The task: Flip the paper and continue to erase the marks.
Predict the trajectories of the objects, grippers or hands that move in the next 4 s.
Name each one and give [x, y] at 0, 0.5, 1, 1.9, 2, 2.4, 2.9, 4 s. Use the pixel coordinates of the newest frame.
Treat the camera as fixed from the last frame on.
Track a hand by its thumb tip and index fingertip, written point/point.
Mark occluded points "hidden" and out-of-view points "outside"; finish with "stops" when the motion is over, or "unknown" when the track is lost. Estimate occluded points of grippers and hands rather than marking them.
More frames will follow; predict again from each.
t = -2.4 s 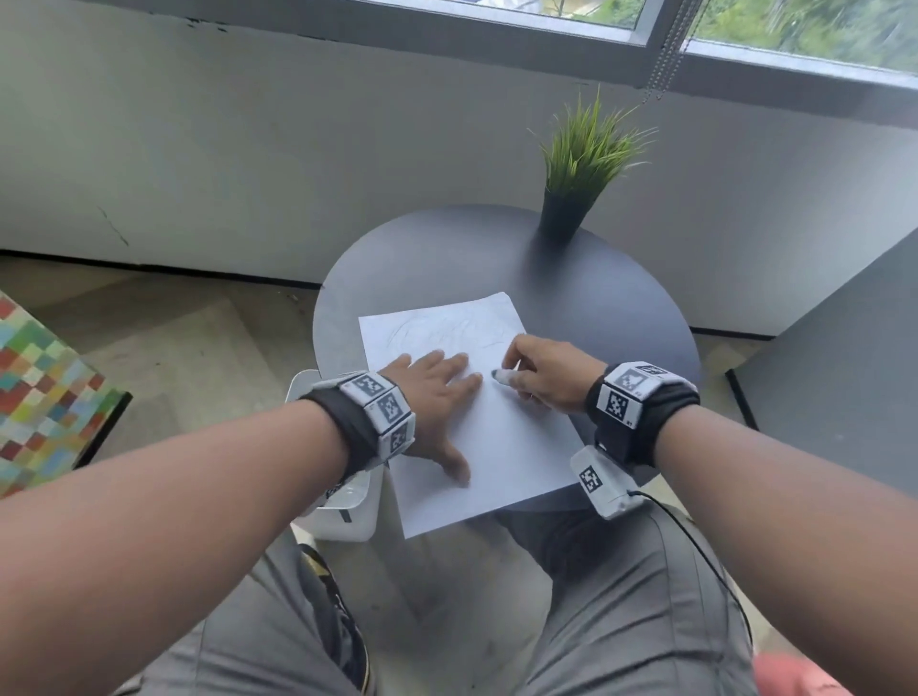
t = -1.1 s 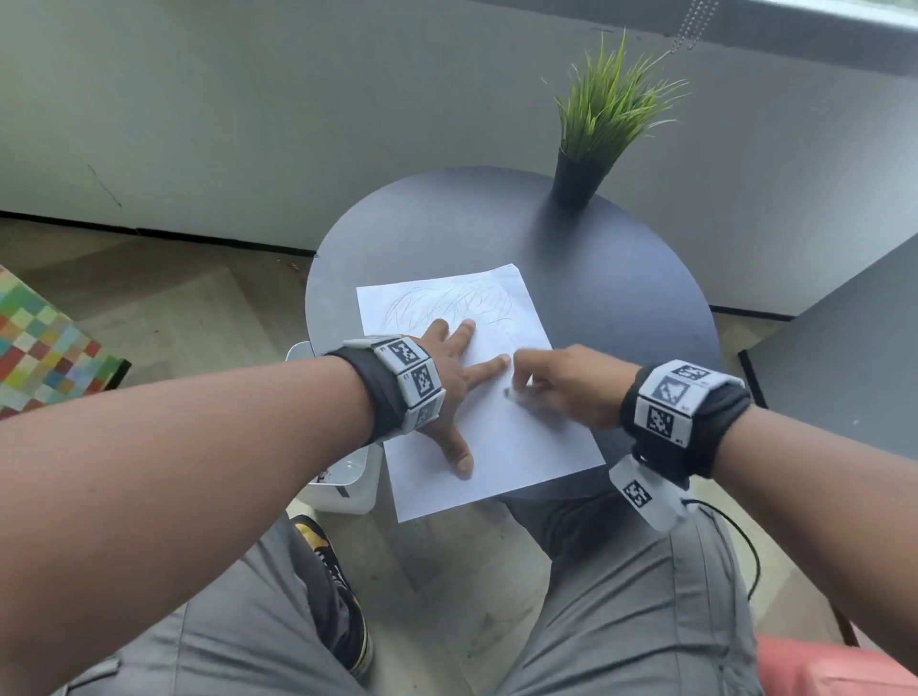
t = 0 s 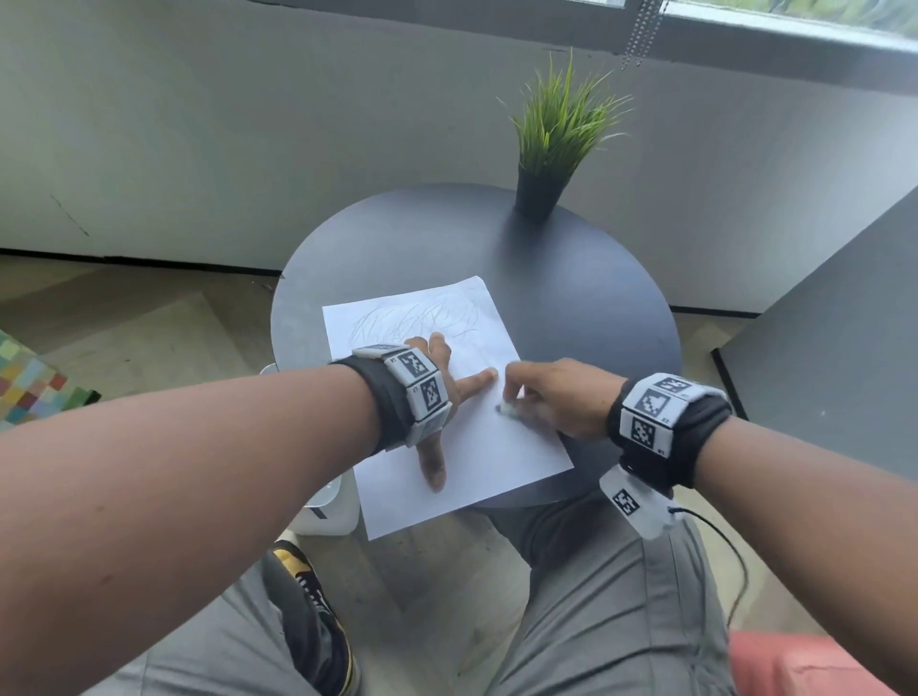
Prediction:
white paper sheet with pencil marks: [438, 399] [438, 400] [440, 400] [441, 399] [441, 400] [438, 400] [440, 398] [459, 404]
small white eraser: [506, 409] [540, 409] [549, 448] [522, 426] [531, 418] [517, 435] [476, 480] [483, 377]
left hand: [442, 488]/[497, 364] [480, 489]/[504, 372] [530, 474]/[534, 371] [504, 487]/[505, 389] [475, 492]/[481, 390] [468, 502]/[478, 391] [471, 504]/[492, 394] [429, 487]/[420, 368]
right hand: [498, 410]/[514, 406] [533, 409]/[547, 405] [544, 440]/[550, 437] [514, 422]/[524, 417] [520, 416]/[537, 412] [506, 433]/[522, 432] [474, 475]/[486, 468] [475, 375]/[488, 377]

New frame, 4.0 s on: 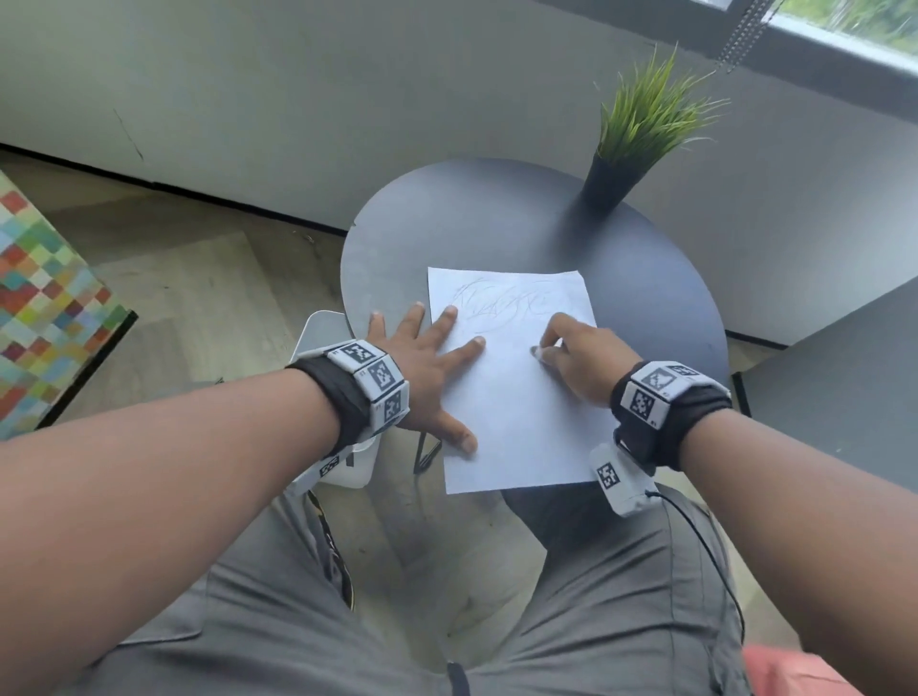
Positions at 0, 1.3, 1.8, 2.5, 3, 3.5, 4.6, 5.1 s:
white paper sheet with pencil marks: [519, 373] [524, 372] [526, 372] [528, 373] [541, 399] [544, 412] stops
small white eraser: [541, 353] [518, 375] [503, 422] [529, 397] [504, 342] [475, 358] [506, 335] [521, 338]
left hand: [484, 446]/[482, 334] [485, 453]/[504, 344] [484, 455]/[508, 348] [480, 409]/[461, 318] [489, 427]/[467, 330] [487, 425]/[474, 324] [487, 429]/[488, 322] [486, 431]/[494, 322]
right hand: [534, 350]/[545, 354] [513, 374]/[522, 373] [504, 419]/[517, 417] [524, 392]/[539, 389] [501, 337]/[515, 338] [479, 353]/[489, 352] [504, 335]/[513, 335] [518, 337]/[526, 336]

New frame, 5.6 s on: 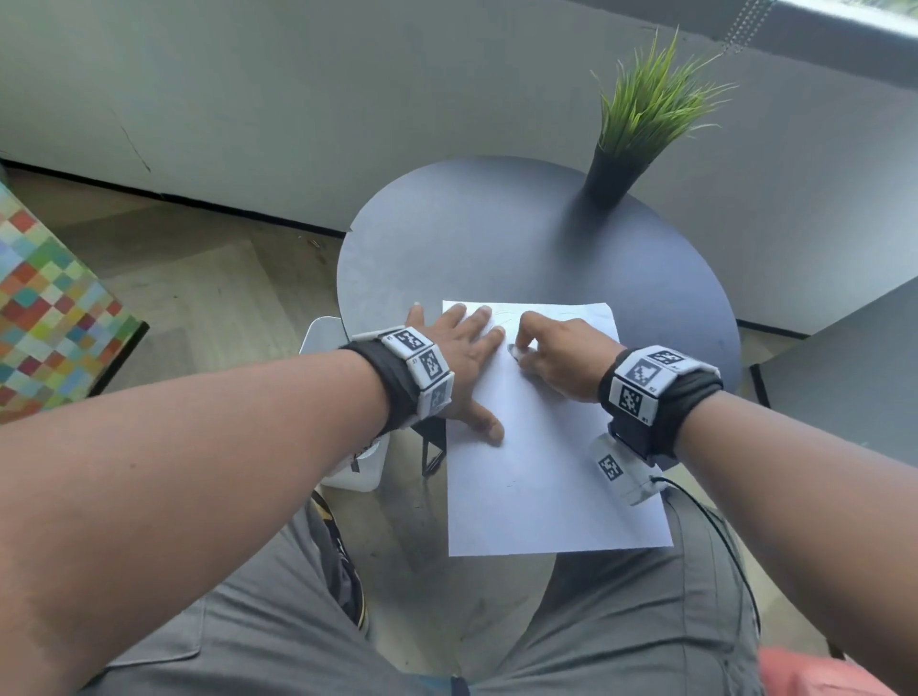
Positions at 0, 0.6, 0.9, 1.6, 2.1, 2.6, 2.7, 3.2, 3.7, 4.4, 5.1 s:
white paper sheet with pencil marks: [545, 419] [544, 419] [543, 419] [543, 419] [543, 419] [544, 420] [545, 420] [546, 423] [551, 426] [556, 436] [553, 435]
small white eraser: [515, 352] [510, 358] [516, 348] [528, 344] [537, 341] [500, 388] [539, 358] [502, 409] [561, 386] [470, 354] [484, 330]
left hand: [507, 437]/[497, 328] [506, 436]/[500, 321] [506, 438]/[500, 320] [505, 439]/[500, 322] [508, 438]/[513, 325] [507, 440]/[515, 325] [508, 440]/[516, 324] [509, 444]/[517, 327] [490, 419]/[461, 324] [488, 411]/[461, 312] [492, 413]/[462, 314]
right hand: [516, 351]/[525, 349] [511, 363]/[508, 353] [522, 353]/[522, 343] [496, 378]/[496, 364] [536, 346]/[544, 344] [514, 390]/[519, 383] [541, 363]/[550, 360] [516, 412]/[525, 407] [559, 384]/[576, 388] [475, 352]/[480, 346] [490, 333]/[499, 328]

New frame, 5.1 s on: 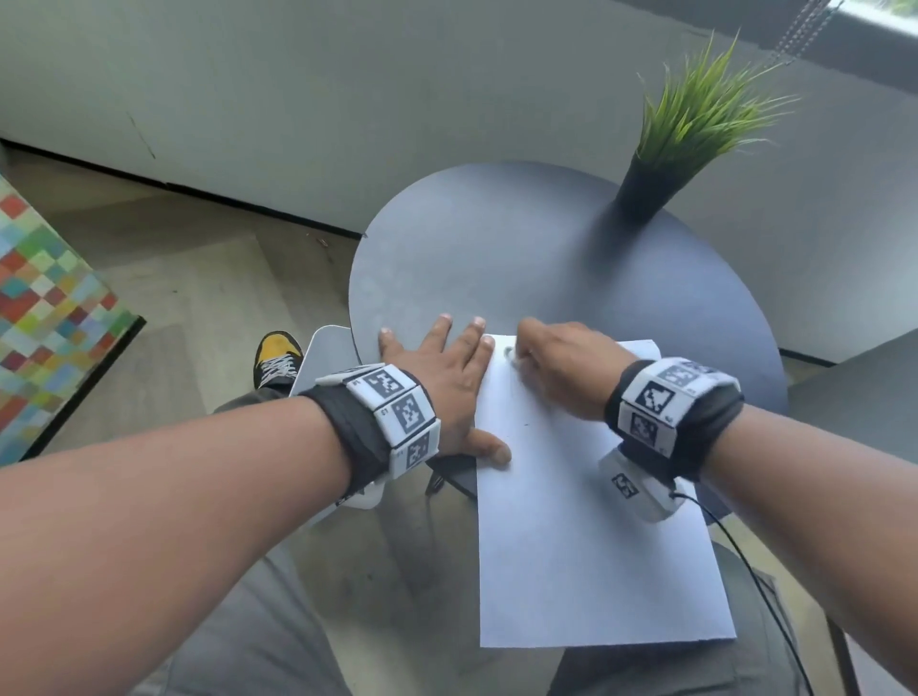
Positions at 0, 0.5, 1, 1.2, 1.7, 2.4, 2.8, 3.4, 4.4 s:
small white eraser: [512, 356] [509, 359] [521, 354] hidden hidden hidden [534, 369] [531, 370] hidden
left hand: [520, 452]/[488, 335] [521, 457]/[491, 335] [519, 455]/[492, 338] [518, 455]/[493, 339] [514, 454]/[492, 339] [517, 453]/[493, 340] [518, 455]/[499, 343] [519, 456]/[500, 344] [520, 455]/[507, 346]
right hand: [520, 360]/[529, 354] [513, 360]/[522, 359] [525, 357]/[537, 358] [511, 388]/[514, 390] [512, 398]/[508, 389] [506, 421]/[507, 413] [537, 368]/[547, 373] [536, 370]/[543, 374] [532, 397]/[529, 390]

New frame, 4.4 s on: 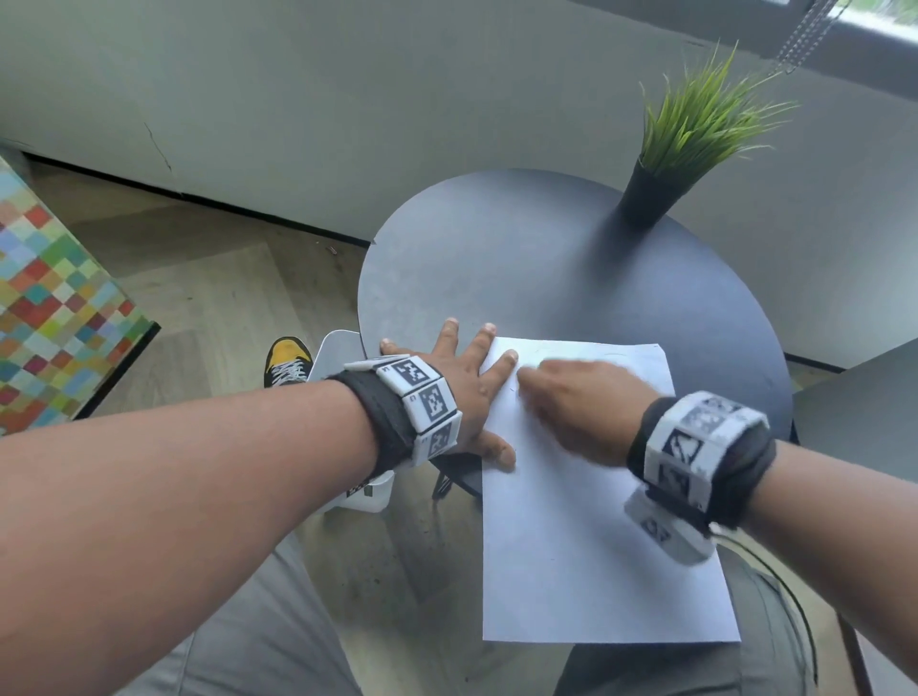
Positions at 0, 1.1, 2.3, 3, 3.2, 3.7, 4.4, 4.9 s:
white paper sheet with pencil marks: [592, 481] [599, 479] [597, 480] [607, 479] [616, 488] [633, 474] [633, 458] [631, 459]
small white eraser: hidden [551, 395] [527, 387] [603, 386] [606, 406] [594, 407] hidden hidden
left hand: [524, 455]/[511, 349] [530, 456]/[511, 348] [529, 455]/[511, 349] [535, 454]/[511, 343] [542, 469]/[493, 366] [511, 457]/[534, 358] [506, 476]/[535, 344] [505, 476]/[534, 343]
right hand: [535, 398]/[533, 391] [549, 408]/[563, 411] [538, 385]/[549, 388] [611, 384]/[610, 391] [614, 406]/[612, 411] [601, 409]/[596, 406] [527, 453]/[518, 446] [541, 421]/[538, 420]

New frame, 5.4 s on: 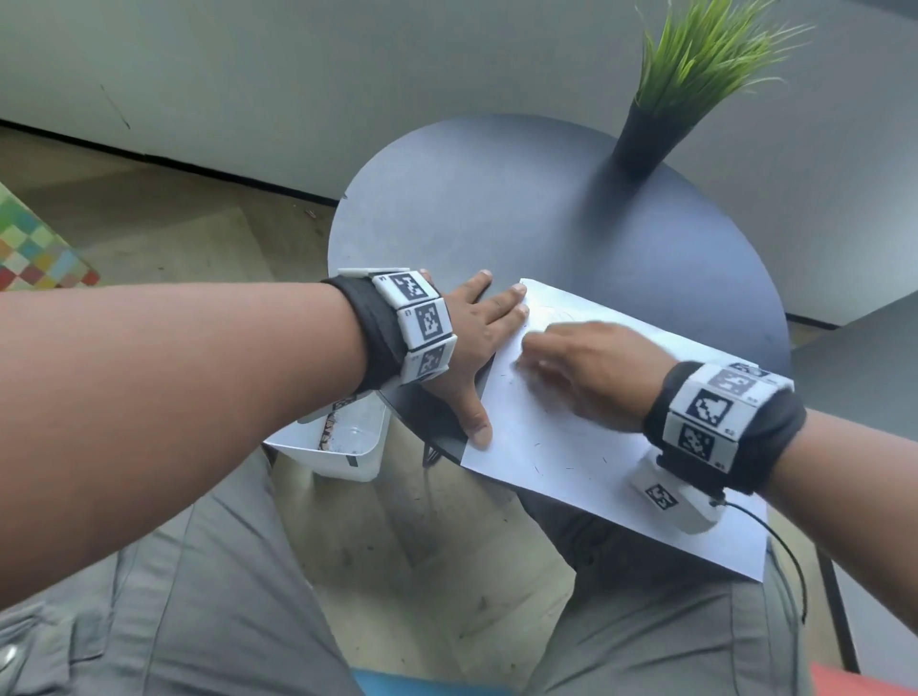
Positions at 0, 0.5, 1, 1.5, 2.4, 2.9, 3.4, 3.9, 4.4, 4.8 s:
white paper sheet with pencil marks: [624, 420] [623, 420] [623, 423] [617, 420] [622, 455] [621, 449] [622, 452] stops
small white eraser: hidden hidden hidden [542, 336] [500, 368] [514, 329] [522, 340] hidden hidden hidden
left hand: [491, 444]/[522, 300] [490, 441]/[521, 300] [488, 440]/[519, 299] [490, 442]/[523, 299] [504, 430]/[529, 291] stops
right hand: [530, 372]/[533, 373] [517, 424]/[523, 422] [522, 407]/[518, 405] [543, 340]/[548, 341] [523, 379]/[521, 371] [533, 346]/[519, 337] [539, 350]/[526, 341] [529, 393]/[508, 386] [546, 345]/[535, 334] [530, 398]/[540, 398]

